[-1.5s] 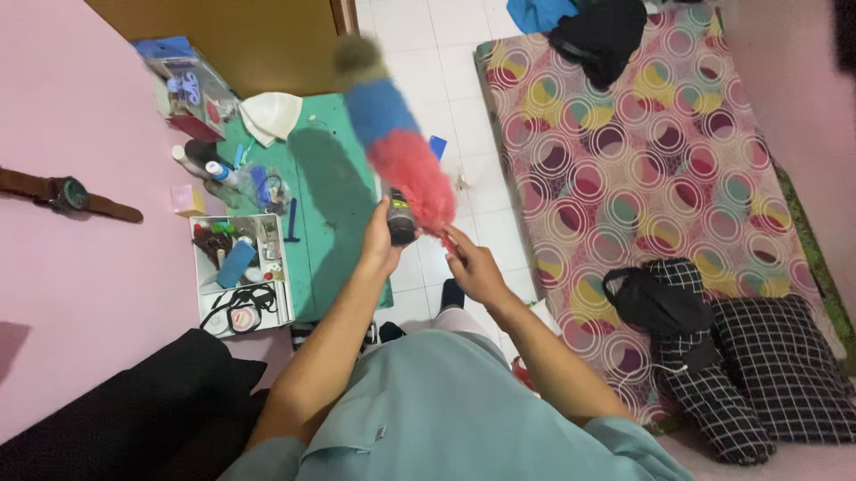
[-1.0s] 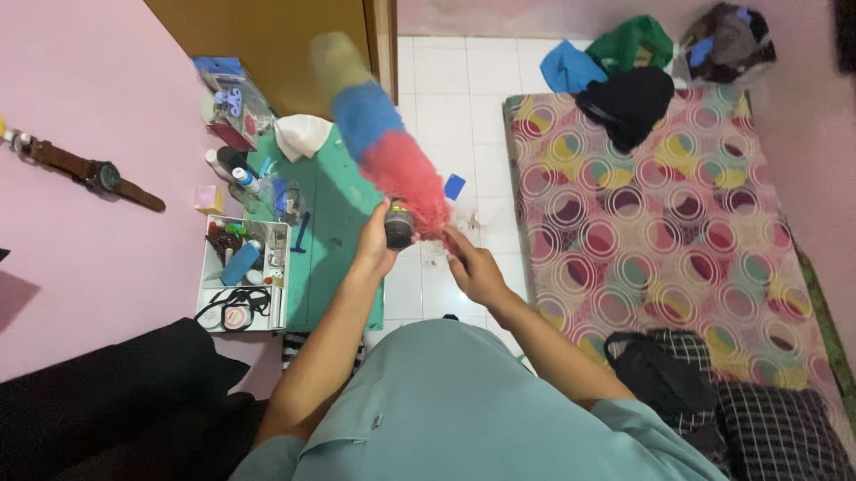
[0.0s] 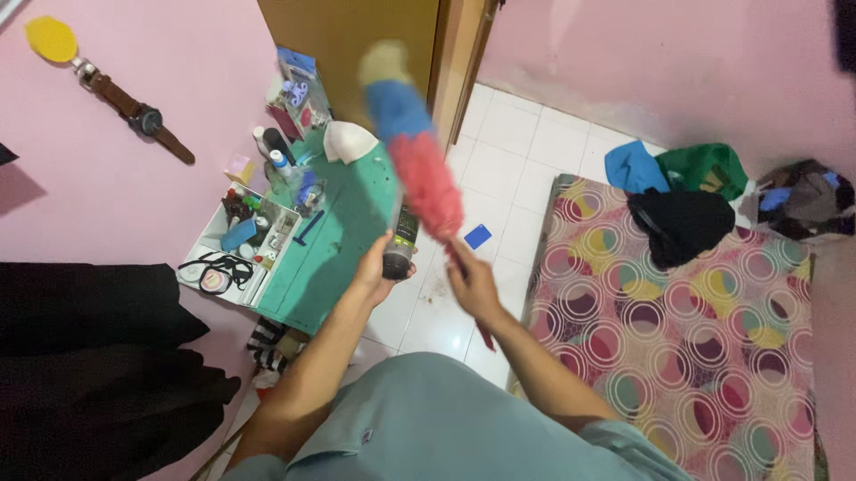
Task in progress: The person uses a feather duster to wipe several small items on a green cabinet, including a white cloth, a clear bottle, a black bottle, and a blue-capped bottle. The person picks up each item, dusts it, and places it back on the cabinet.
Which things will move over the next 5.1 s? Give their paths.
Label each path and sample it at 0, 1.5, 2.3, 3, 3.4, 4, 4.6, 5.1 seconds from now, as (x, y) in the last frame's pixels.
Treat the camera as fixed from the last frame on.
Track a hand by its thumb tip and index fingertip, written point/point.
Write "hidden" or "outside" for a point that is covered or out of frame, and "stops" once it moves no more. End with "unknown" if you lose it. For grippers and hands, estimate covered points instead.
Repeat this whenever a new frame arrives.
pink and blue feather duster: (417, 158) (486, 177) (450, 179) (434, 183) (426, 201) (407, 202) (429, 193) (485, 182)
clear styling gel tube with black cap: (403, 238) (425, 225) (393, 199) (386, 195) (375, 198) (360, 206) (383, 210) (411, 211)
left hand: (387, 232)/(406, 240) (400, 227)/(420, 237) (389, 228)/(359, 184) (382, 216)/(362, 190) (379, 214)/(359, 190) (376, 216)/(355, 187) (374, 208)/(372, 204) (375, 215)/(401, 226)
right hand: (449, 268)/(450, 236) (488, 272)/(500, 249) (471, 273)/(475, 247) (469, 277)/(472, 252) (466, 289)/(465, 265) (453, 289)/(452, 266) (462, 281)/(461, 257) (495, 257)/(497, 235)

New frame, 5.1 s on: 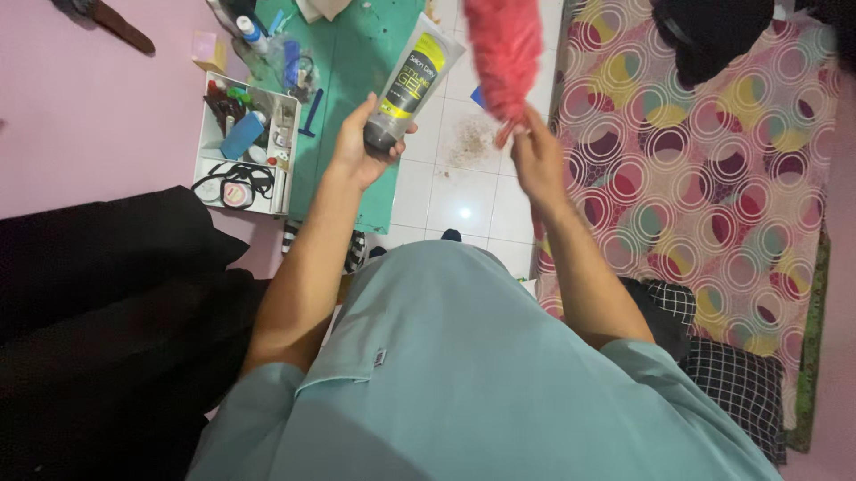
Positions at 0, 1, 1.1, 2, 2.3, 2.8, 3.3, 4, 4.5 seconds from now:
pink and blue feather duster: (503, 29) (432, 55) (444, 50) (406, 67) (387, 61) (412, 53) (433, 55) (433, 68) (440, 46)
clear styling gel tube with black cap: (413, 83) (385, 68) (391, 63) (395, 122) (392, 134) (392, 107) (425, 127) (423, 131) (448, 95)
left hand: (371, 94)/(404, 104) (376, 89)/(389, 78) (377, 91)/(388, 76) (373, 90)/(397, 76) (354, 83)/(394, 71) (369, 86)/(399, 96) (425, 149)/(384, 89) (433, 155)/(399, 107) (466, 115)/(438, 92)
right hand: (519, 129)/(521, 101) (477, 154)/(467, 133) (485, 153)/(476, 131) (460, 169)/(447, 147) (445, 160)/(431, 139) (457, 144)/(448, 121) (465, 154)/(471, 128) (480, 160)/(479, 130) (501, 122)/(492, 96)

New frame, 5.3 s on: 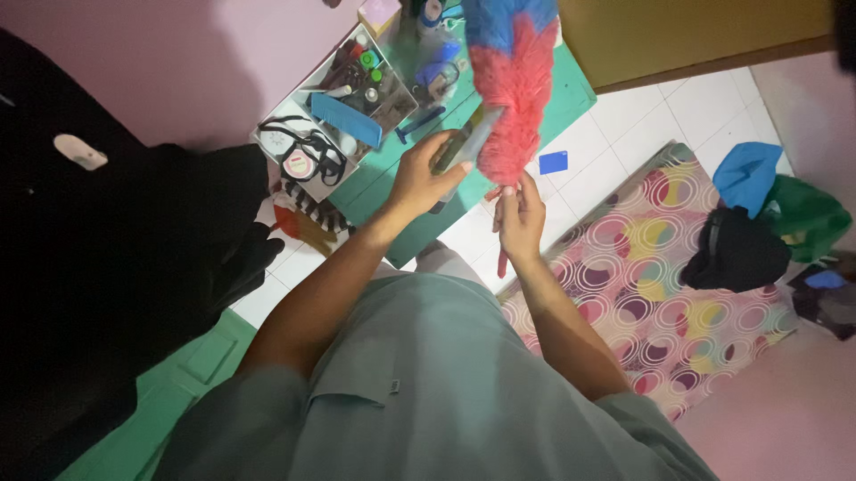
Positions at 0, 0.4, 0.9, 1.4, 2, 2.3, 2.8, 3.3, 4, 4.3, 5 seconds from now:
pink and blue feather duster: (514, 73) (519, 86) (531, 94) (513, 92) (521, 89) (586, 109) (611, 192) (632, 191) (630, 181) (634, 173) (543, 185)
clear styling gel tube with black cap: (468, 142) (465, 141) (467, 143) (445, 159) (471, 154) (504, 113) (576, 82) (609, 50) stops
left hand: (469, 166)/(459, 132) (470, 167)/(463, 135) (469, 172)/(463, 140) (451, 144)/(464, 151) (475, 163)/(479, 150) (491, 155)/(482, 109) (537, 118)/(534, 80) (577, 84)/(576, 47) (567, 88)/(561, 38) (517, 156)/(524, 132) (424, 156)/(434, 132)
right hand: (509, 186)/(508, 163) (515, 189)/(507, 178) (521, 195)/(512, 186) (506, 187)/(498, 188) (516, 178)/(507, 178) (556, 190)/(543, 190) (568, 239)/(561, 238) (587, 239)/(580, 237) (586, 233)/(579, 230) (605, 212)/(593, 217) (522, 225)/(518, 218)

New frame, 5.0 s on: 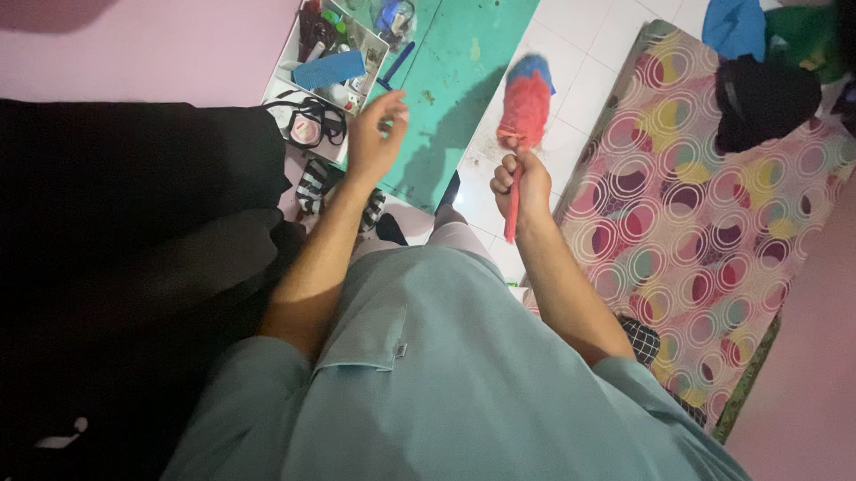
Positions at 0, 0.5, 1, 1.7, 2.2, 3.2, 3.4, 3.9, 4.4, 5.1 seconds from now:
pink and blue feather duster: (526, 102) (475, 55) (485, 34) (508, 18) (485, 59) (569, 119) (537, 127) (592, 133) (623, 152) (571, 161)
black cylindrical bottle: hidden hidden hidden outside outside (516, 170) (512, 206) (514, 201) (555, 212) (511, 158)
left hand: (402, 118)/(402, 90) (402, 29)/(394, 3) outside outside outside (505, 113)/(525, 116) (501, 134)/(529, 138) (527, 189)/(525, 173) (547, 220)/(557, 177) (515, 168)/(509, 124)
right hand: (520, 149)/(514, 145) (507, 150)/(495, 154) (506, 139)/(503, 137) (514, 127)/(506, 136) (514, 173)/(505, 170) (545, 218)/(529, 223) (545, 237)/(534, 237) (603, 222)/(592, 225) (636, 265)/(627, 266) (606, 262)/(598, 262)

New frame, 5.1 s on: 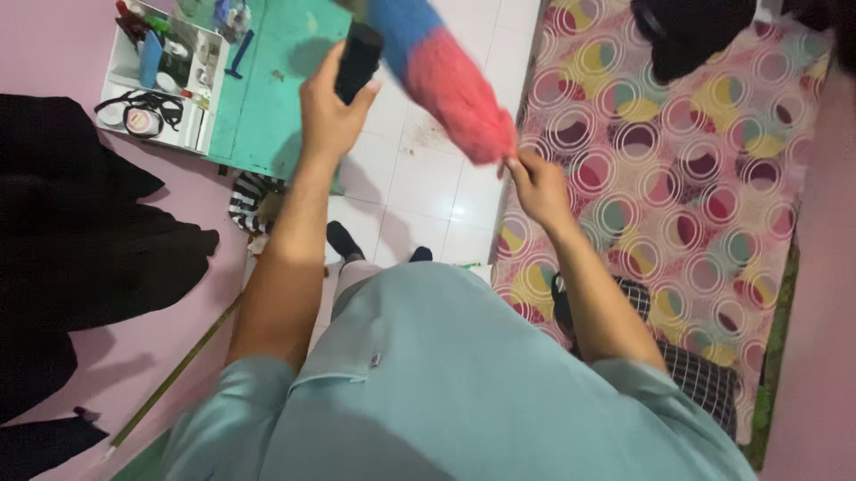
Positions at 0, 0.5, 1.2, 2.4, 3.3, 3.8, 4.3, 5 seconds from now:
pink and blue feather duster: (441, 69) (388, 59) (395, 52) (420, 93) (418, 63) (419, 59) (424, 59) (425, 67)
black cylindrical bottle: (357, 63) (376, 93) (399, 128) (345, 79) (376, 89) (379, 93) (381, 95) (396, 104)
left hand: (381, 83)/(356, 39) (413, 119)/(407, 99) (414, 134)/(406, 110) (317, 69)/(346, 58) (360, 82)/(373, 78) (363, 85)/(380, 83) (373, 88)/(386, 92) (375, 90)/(398, 98)
right hand: (507, 158)/(503, 162) (466, 146)/(463, 154) (464, 136)/(463, 143) (472, 182)/(464, 185) (459, 164)/(449, 177) (453, 168)/(445, 178) stops

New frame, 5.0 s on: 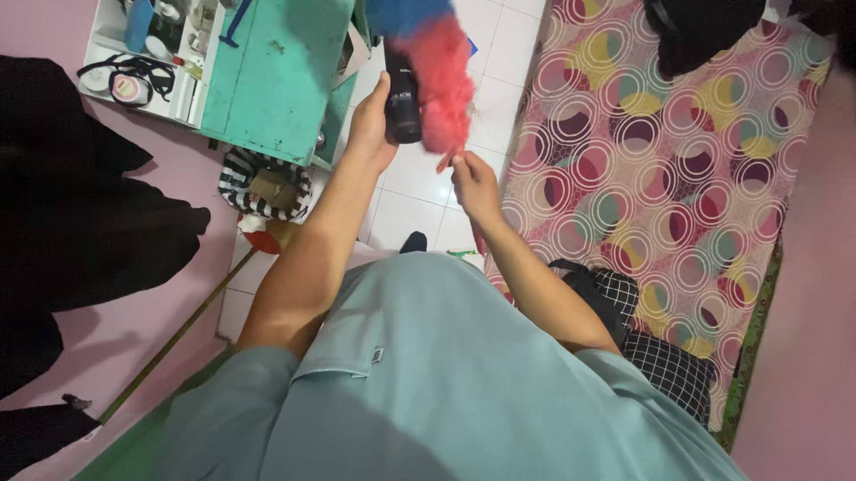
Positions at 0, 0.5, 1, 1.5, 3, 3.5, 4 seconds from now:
pink and blue feather duster: (433, 53) (443, 49) (462, 71) (451, 75) (360, 42) (363, 24) (370, 27)
black cylindrical bottle: (401, 91) (399, 89) (398, 67) (395, 65) (282, 5) (315, 16) (321, 27)
left hand: (380, 74)/(403, 84) (379, 69)/(405, 87) (406, 91)/(395, 45) (394, 90)/(391, 41) outside (297, 12)/outside (306, 21)/(320, 8)
right hand: (455, 156)/(443, 167) (461, 153)/(449, 163) (518, 154)/(513, 160) (479, 160)/(470, 169) (403, 145)/(393, 154) (397, 133)/(387, 142) (397, 139)/(386, 148)

